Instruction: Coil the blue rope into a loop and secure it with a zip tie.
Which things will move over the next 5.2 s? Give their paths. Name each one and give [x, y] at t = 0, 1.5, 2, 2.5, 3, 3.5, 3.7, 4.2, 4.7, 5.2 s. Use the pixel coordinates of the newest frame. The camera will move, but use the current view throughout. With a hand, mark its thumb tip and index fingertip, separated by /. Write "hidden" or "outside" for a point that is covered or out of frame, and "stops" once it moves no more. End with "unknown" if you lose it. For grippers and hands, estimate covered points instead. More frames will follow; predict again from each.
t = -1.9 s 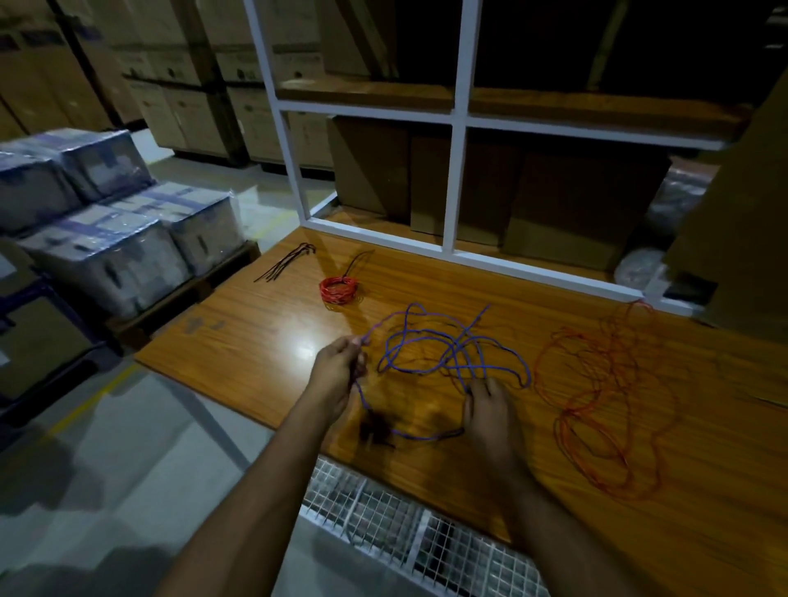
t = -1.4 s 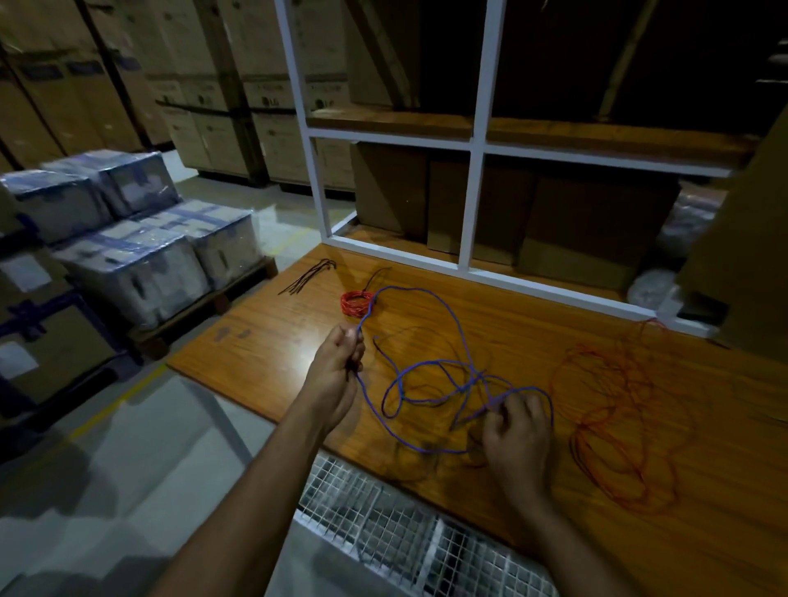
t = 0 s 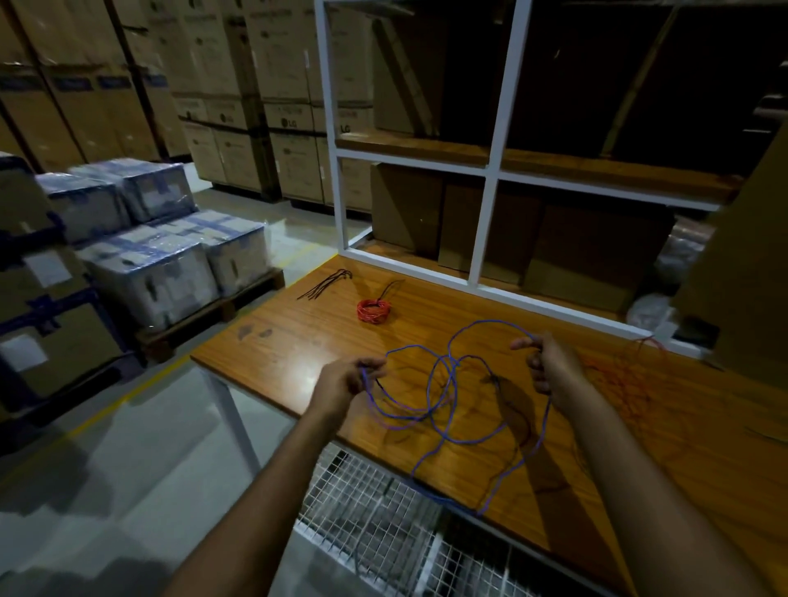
blue rope: [446, 396] [399, 408] [372, 428] [353, 439] [355, 388] [350, 326] [324, 329] [311, 308] [311, 282] [299, 248]
left hand: [365, 376]/[381, 366] [351, 393]/[338, 377] [357, 379]/[341, 381] [311, 392]/[326, 369] [298, 316]/[318, 328] [270, 251]/[282, 266] [273, 236]/[287, 250] [271, 252]/[295, 272] [252, 225]/[247, 251] [228, 190]/[237, 217]
right hand: [538, 340]/[511, 349] [378, 353]/[378, 358] [360, 376]/[363, 351] [366, 341]/[364, 341] [362, 295]/[357, 305] [337, 372]/[330, 368] [319, 370]/[319, 374] [314, 239]/[299, 241] [326, 305]/[322, 305] [316, 333]/[314, 339]

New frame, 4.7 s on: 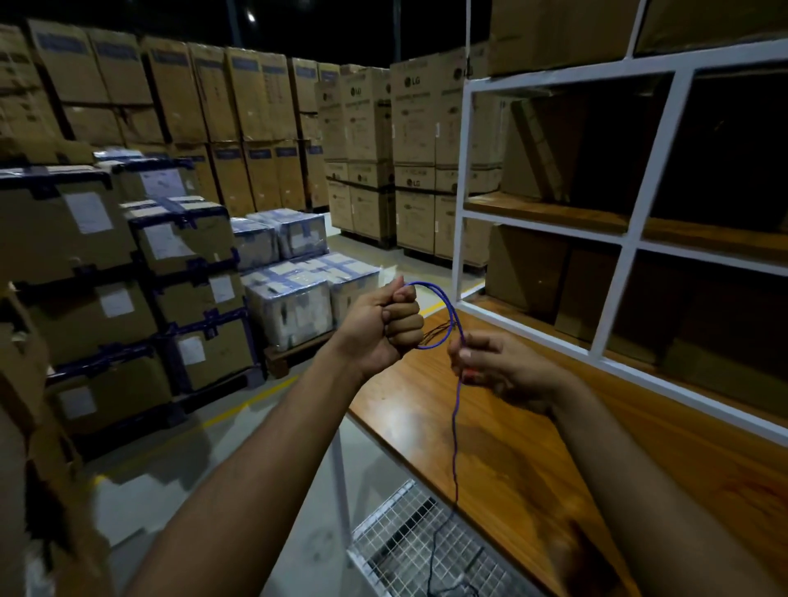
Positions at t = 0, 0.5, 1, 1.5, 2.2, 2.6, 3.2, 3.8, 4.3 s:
blue rope: [446, 332] [437, 301] [437, 327] [444, 331] [435, 315] [460, 336] [455, 334] [439, 312] [440, 307]
left hand: [405, 278]/[400, 300] [389, 249]/[394, 271] [408, 277]/[420, 300] [415, 283]/[406, 303] [408, 266]/[416, 290] [434, 282]/[444, 308] [422, 280]/[415, 297] [398, 258]/[399, 273] [407, 272]/[415, 295]
right hand: [455, 355]/[450, 355] [439, 380]/[437, 385] [441, 280]/[444, 282] [455, 301]/[468, 334] [437, 362]/[411, 361] [453, 279]/[473, 291] [460, 386]/[454, 379] [442, 388]/[436, 394] [431, 353]/[407, 347]

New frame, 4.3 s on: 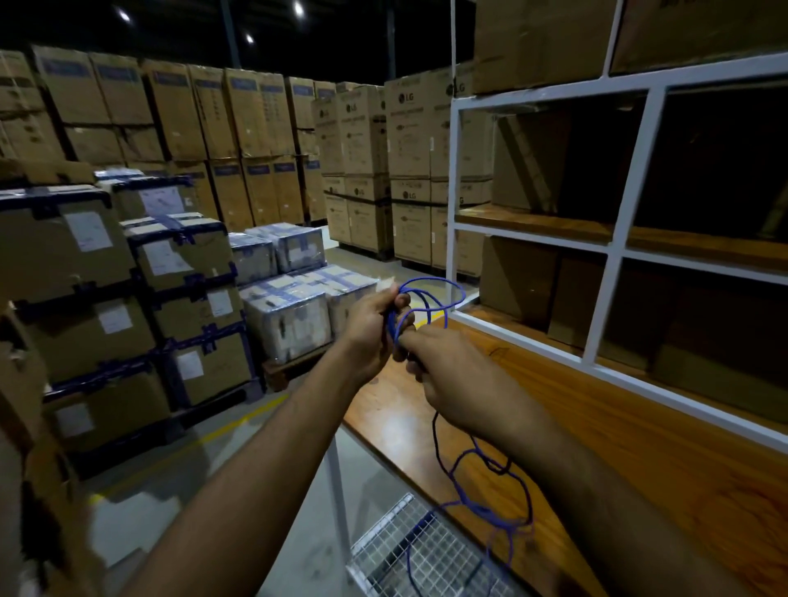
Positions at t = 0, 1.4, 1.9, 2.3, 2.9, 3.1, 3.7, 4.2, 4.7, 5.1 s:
blue rope: [425, 318] [417, 365] [412, 362] [388, 352] [390, 355] [374, 338] [360, 330] [354, 321] [357, 328] [384, 339]
left hand: [394, 285]/[401, 306] [393, 309]/[397, 328] [389, 310]/[377, 330] [352, 293]/[342, 311] [356, 296]/[346, 314] [335, 283]/[326, 304] [296, 268]/[300, 287] [287, 262]/[291, 282] [304, 285]/[304, 306] [316, 285]/[324, 311]
right hand: [416, 362]/[393, 357] [404, 325]/[421, 326] [421, 358]/[423, 370] [456, 361]/[443, 361] [449, 348]/[425, 344] [461, 364]/[441, 349] [427, 393]/[407, 396] [398, 406]/[406, 404] [414, 305]/[403, 320] [414, 312]/[405, 333]

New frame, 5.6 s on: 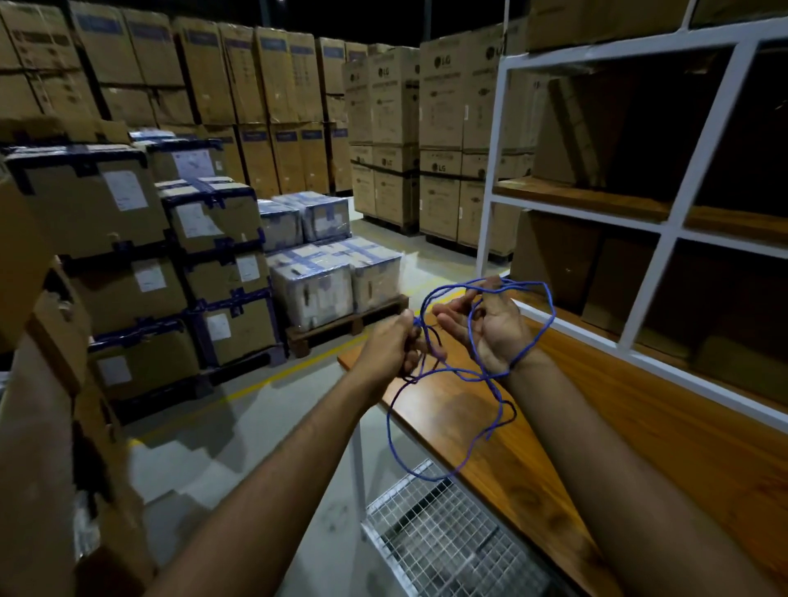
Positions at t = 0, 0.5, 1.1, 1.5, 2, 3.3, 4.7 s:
blue rope: [456, 363] [462, 374] [446, 370] [423, 365] [422, 335] [417, 337] [417, 399]
left hand: [407, 309]/[418, 333] [416, 336]/[424, 364] [382, 325]/[388, 345] [358, 318]/[367, 340] [335, 269]/[350, 300] [388, 256]/[387, 290] [408, 330]/[404, 349]
right hand: [489, 273]/[466, 297] [498, 303]/[482, 322] [495, 339]/[489, 359] [494, 376]/[477, 374] [489, 362]/[494, 357] [429, 367]/[428, 372] [437, 366]/[442, 360]

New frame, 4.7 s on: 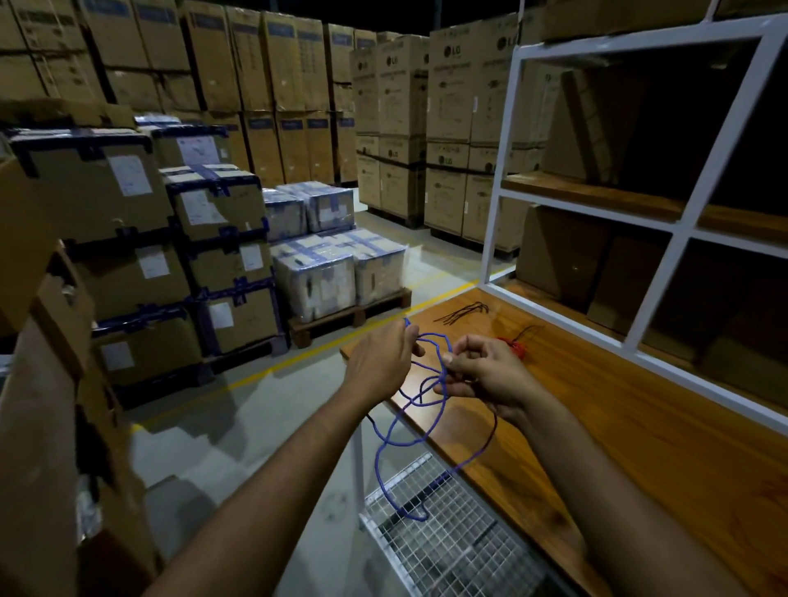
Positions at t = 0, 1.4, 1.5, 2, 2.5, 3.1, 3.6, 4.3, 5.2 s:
blue rope: [421, 394] [394, 355] [395, 353] [383, 344] [382, 341] [372, 339] [395, 345] [376, 369] [301, 351]
left hand: [414, 324]/[409, 344] [334, 308]/[349, 325] [337, 313]/[354, 330] [338, 317]/[355, 325] [330, 316]/[344, 323] [318, 317]/[334, 324] [302, 310]/[322, 333] [350, 296]/[355, 320] [243, 262]/[243, 284]
right hand: [442, 362]/[447, 356] [462, 408]/[479, 379] [450, 403]/[466, 365] [398, 397]/[395, 392] [430, 374]/[437, 365] [419, 385]/[424, 383] [487, 332]/[483, 340] [428, 369]/[429, 366] [392, 422]/[386, 418]

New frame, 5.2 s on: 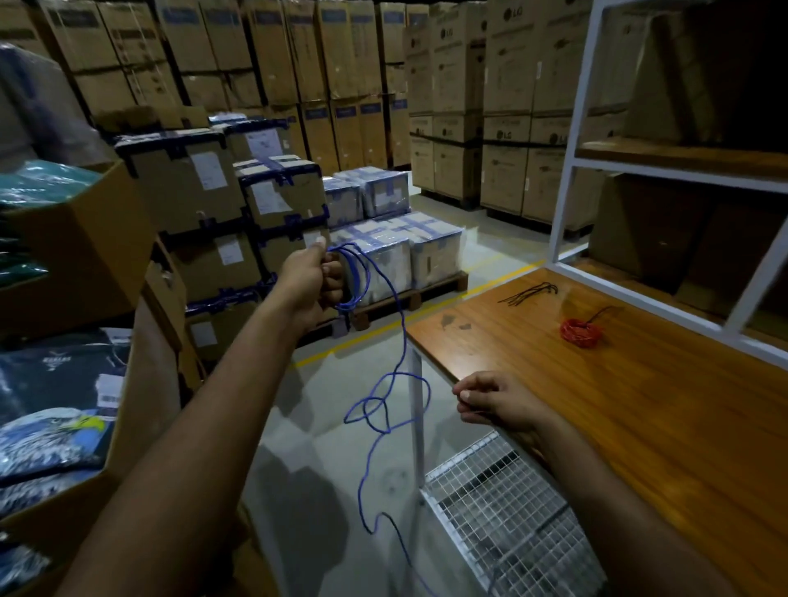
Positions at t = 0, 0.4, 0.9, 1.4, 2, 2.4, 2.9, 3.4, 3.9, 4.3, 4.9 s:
blue rope: [376, 326] [358, 311] [337, 316] [361, 346] [380, 351] [406, 345] [432, 352] [395, 329] [394, 341] [418, 427] [423, 427]
left hand: [322, 241]/[323, 262] [316, 229]/[313, 251] [287, 231]/[284, 251] [313, 269]/[320, 295] [288, 273]/[295, 293] [267, 273]/[280, 297] [248, 249]/[266, 269] [268, 243]/[284, 258] [289, 264]/[305, 287] [386, 371]/[392, 399] [378, 384]/[379, 408]
right hand: [462, 399]/[456, 395] [377, 374]/[389, 361] [369, 400]/[362, 392] [370, 380]/[349, 363] [397, 359]/[394, 337] [480, 338]/[479, 333] [565, 401]/[564, 400] [516, 418]/[519, 392] [494, 406]/[485, 406] [482, 393]/[476, 391] [518, 398]/[515, 401]

